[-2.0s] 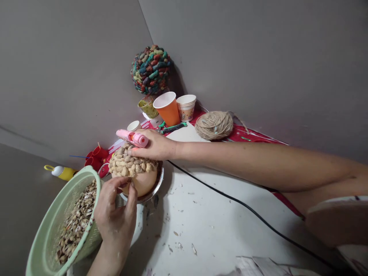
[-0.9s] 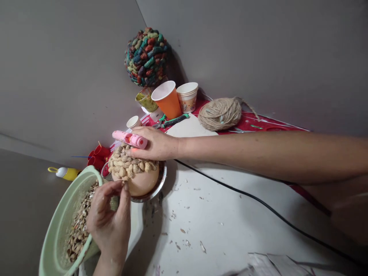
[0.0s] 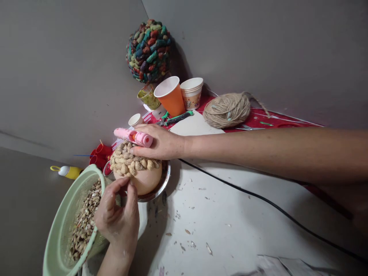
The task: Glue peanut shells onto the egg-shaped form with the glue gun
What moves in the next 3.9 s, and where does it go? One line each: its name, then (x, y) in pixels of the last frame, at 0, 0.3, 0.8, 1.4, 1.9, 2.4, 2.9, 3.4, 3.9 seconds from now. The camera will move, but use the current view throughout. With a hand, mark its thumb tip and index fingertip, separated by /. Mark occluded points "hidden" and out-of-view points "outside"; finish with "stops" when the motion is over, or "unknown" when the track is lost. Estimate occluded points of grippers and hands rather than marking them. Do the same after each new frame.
left hand: (131, 183)/(127, 180) (132, 187)/(126, 185) (152, 212)/(151, 202) (131, 188)/(127, 188) (130, 184)/(106, 164) (130, 179)/(109, 161) stops
right hand: (133, 150)/(141, 146) (134, 149)/(142, 145) (133, 150)/(142, 145) (134, 150)/(142, 146) (133, 150)/(142, 145) (133, 151)/(140, 147) (132, 152)/(138, 146) (133, 150)/(140, 147) (122, 157)/(138, 148)

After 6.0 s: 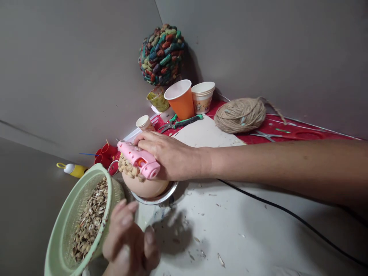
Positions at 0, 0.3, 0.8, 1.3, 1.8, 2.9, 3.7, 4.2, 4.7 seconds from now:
pink hot glue gun: (138, 159) (138, 159) (139, 158) (140, 155) (140, 132) (149, 112) (146, 121) (143, 126) (145, 140)
left hand: (147, 223)/(114, 224) (149, 215)/(143, 227) (148, 209)/(141, 206) (140, 233)/(117, 216) (117, 202)/(124, 209) (205, 246)/(185, 266) (181, 222)/(175, 197) (183, 222)/(189, 213) (134, 237)/(139, 227)
right hand: (139, 174)/(137, 159) (140, 176)/(138, 159) (140, 172)/(138, 159) (139, 169)/(138, 159) (124, 158)/(142, 150) (117, 157)/(134, 148) unknown

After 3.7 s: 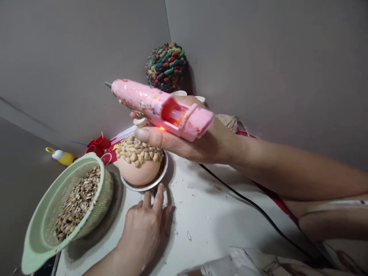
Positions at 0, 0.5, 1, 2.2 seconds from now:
pink hot glue gun: (156, 110) (154, 113) (152, 124) (136, 187)
left hand: (163, 205)/(161, 186) (165, 206)/(170, 199) (128, 203)/(134, 194) (103, 185)/(135, 176)

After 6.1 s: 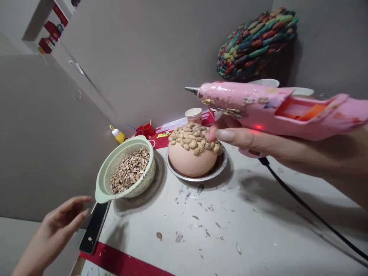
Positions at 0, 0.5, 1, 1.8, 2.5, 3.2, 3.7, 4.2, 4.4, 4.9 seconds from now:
pink hot glue gun: hidden (252, 108) (245, 123) (232, 133) (222, 141) (206, 162) (207, 159) (199, 146) (207, 149) (196, 159)
left hand: (89, 211)/(90, 201) (116, 165)/(119, 157) (128, 155)/(125, 141) (180, 163)/(166, 139) (178, 166)/(172, 155) (186, 172)/(176, 170) (185, 179)/(180, 188) (160, 183)/(151, 198) (174, 169)/(166, 181) (182, 167)/(174, 177)

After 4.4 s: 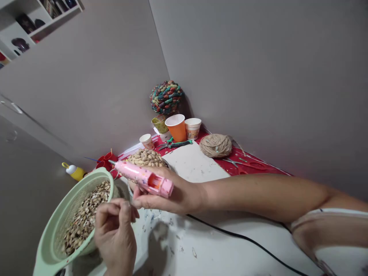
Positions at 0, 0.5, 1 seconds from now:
pink hot glue gun: (144, 178) (141, 188) (142, 196)
left hand: (124, 203)/(119, 217) (134, 197)/(130, 209) (136, 199)/(135, 210)

